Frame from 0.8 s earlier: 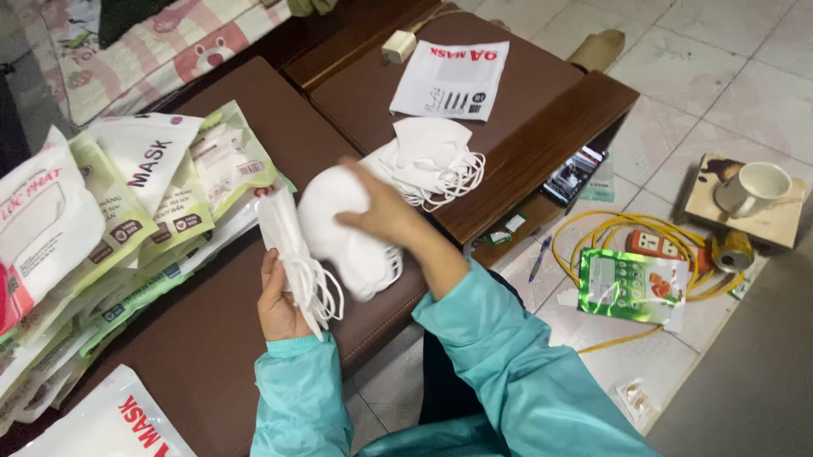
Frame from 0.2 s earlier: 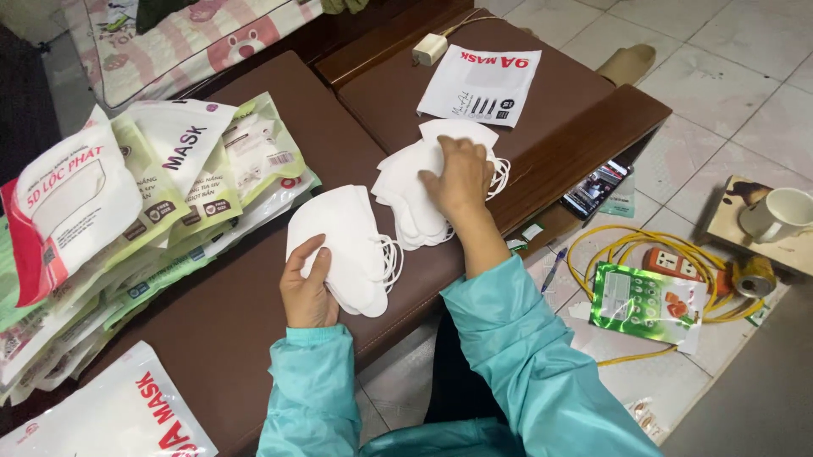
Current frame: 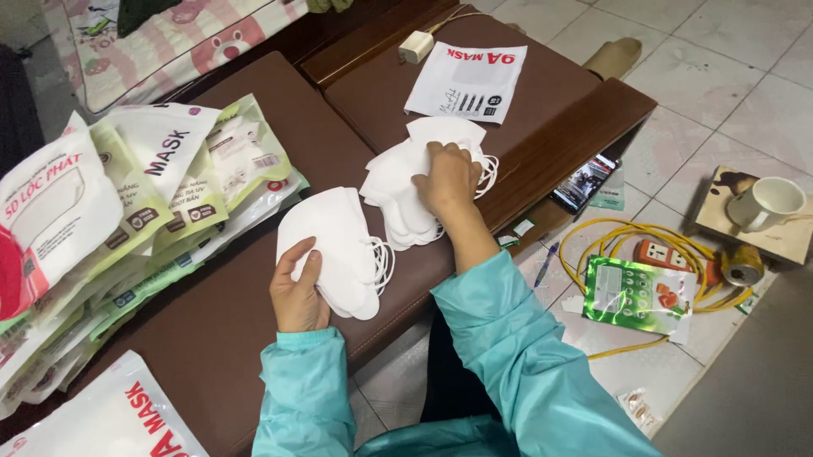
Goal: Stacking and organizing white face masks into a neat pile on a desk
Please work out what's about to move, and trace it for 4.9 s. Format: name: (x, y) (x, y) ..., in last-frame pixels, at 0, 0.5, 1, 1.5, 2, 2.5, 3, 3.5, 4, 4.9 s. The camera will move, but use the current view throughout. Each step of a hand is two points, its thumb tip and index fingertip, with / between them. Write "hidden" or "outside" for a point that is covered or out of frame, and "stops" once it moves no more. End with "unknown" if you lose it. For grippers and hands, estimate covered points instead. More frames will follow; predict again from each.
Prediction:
stack of white face masks: (330, 254) (328, 253) (330, 259) (336, 262) (344, 254) (348, 254) (348, 254) (349, 254) (347, 253) (347, 263)
white face mask: (403, 182) (394, 173) (335, 245) (349, 228) (346, 244) (349, 245) (349, 245) (349, 246) (347, 244) hidden
white face mask: hidden hidden (415, 168) (415, 168) (415, 168) (407, 183) (407, 183) (403, 187) (397, 170) (342, 220)
left hand: (314, 253)/(307, 243) (312, 252)/(304, 242) (308, 250)/(307, 245) (305, 245)/(312, 237) (326, 245)/(289, 227) (330, 247)/(324, 235) (331, 246)/(326, 236) (331, 249)/(327, 237) (329, 248)/(325, 237) (307, 247)/(318, 244)
right hand: (419, 179)/(430, 148) (407, 152)/(416, 139) (340, 230)/(338, 211) (356, 186)/(359, 190) (372, 181)/(374, 167) (422, 168)/(429, 134) (418, 172)/(422, 155) (420, 173)/(429, 143) (416, 140)/(424, 128) (361, 183)/(369, 162)

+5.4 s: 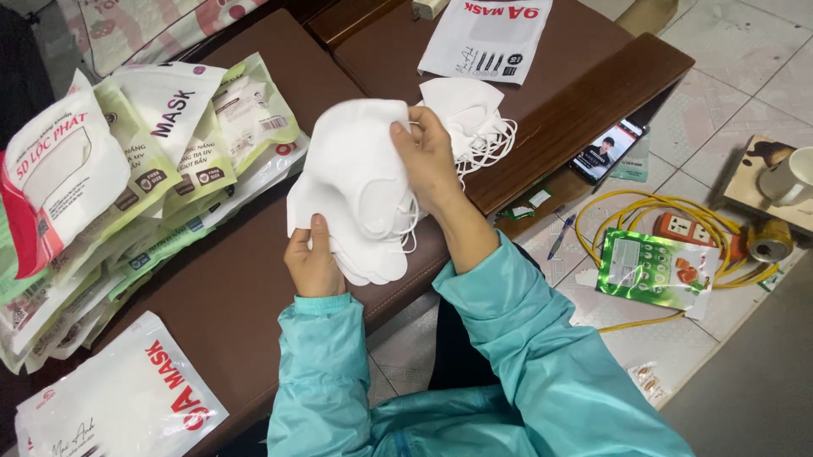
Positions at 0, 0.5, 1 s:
white face mask: (360, 163) (348, 189) (345, 193)
right hand: (396, 125)/(396, 116) (375, 150)/(373, 124) (373, 154)/(370, 131)

